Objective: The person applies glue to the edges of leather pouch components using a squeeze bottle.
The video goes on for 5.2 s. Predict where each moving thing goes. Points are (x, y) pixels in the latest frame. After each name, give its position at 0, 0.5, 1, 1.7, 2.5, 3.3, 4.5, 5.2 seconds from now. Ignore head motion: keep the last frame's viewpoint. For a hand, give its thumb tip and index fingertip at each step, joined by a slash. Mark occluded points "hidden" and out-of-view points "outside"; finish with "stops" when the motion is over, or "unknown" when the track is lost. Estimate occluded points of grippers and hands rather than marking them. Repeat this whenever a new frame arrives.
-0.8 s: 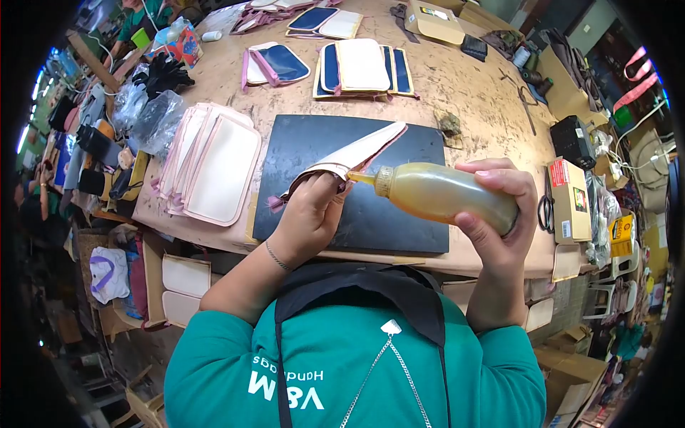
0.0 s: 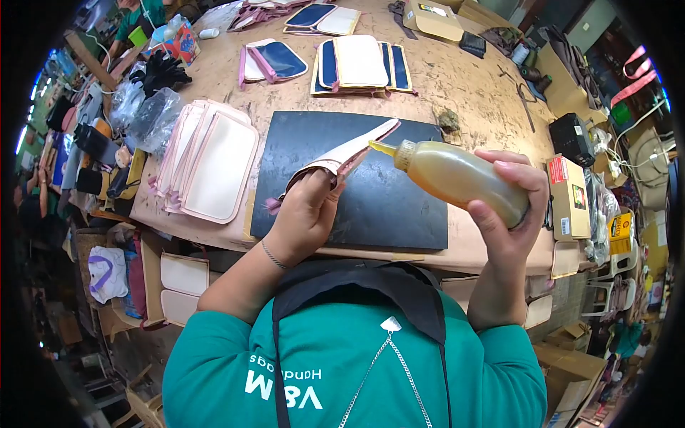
squeeze bottle of yellow glue: (460, 179) (430, 169) (429, 180) (423, 153) (417, 142) (402, 176) (382, 213) (404, 163)
cream leather pouch with pink zipper: (345, 157) (370, 205) (370, 211) (369, 201) (360, 203) (359, 198) (332, 168) (340, 185)
left hand: (339, 188)/(346, 168) (356, 202)/(363, 164) (360, 211)/(368, 170) (284, 161)/(362, 160) (271, 164)/(363, 164) (255, 150)/(350, 152) (232, 122)/(321, 115) (242, 133)/(328, 131)
right hand: (465, 204)/(500, 168) (433, 202)/(464, 169) (435, 207)/(463, 168) (428, 174)/(447, 141) (428, 146)/(439, 113) (410, 184)/(416, 150) (388, 224)/(389, 193) (415, 174)/(425, 136)

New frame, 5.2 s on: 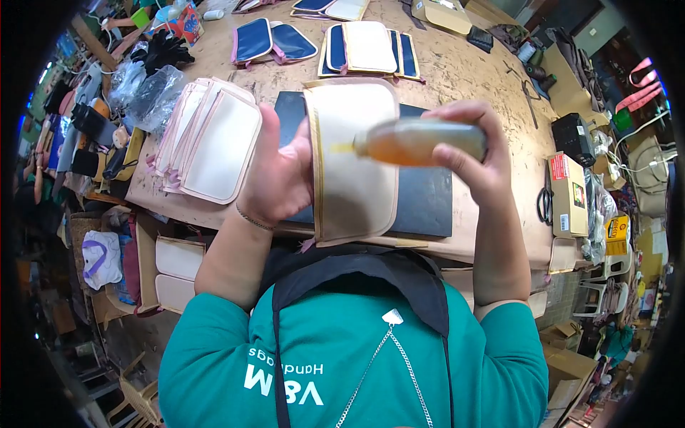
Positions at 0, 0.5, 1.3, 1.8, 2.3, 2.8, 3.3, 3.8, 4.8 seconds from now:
squeeze bottle of yellow glue: (423, 142) (432, 110) (404, 174) (387, 207) (385, 207) (411, 108) (475, 144) (462, 151) (464, 152)
cream leather pouch with pink zipper: (354, 163) (352, 162) (349, 160) (329, 146) (322, 147) (358, 150) (357, 145) (338, 147) (337, 149)
right hand: (435, 153)/(445, 117) (445, 114)/(456, 86) (408, 183)/(412, 151) (394, 213)/(393, 185) (394, 213)/(391, 179) (446, 112)/(427, 96) (488, 177)/(521, 124) (476, 181)/(505, 128) (477, 172)/(499, 132)

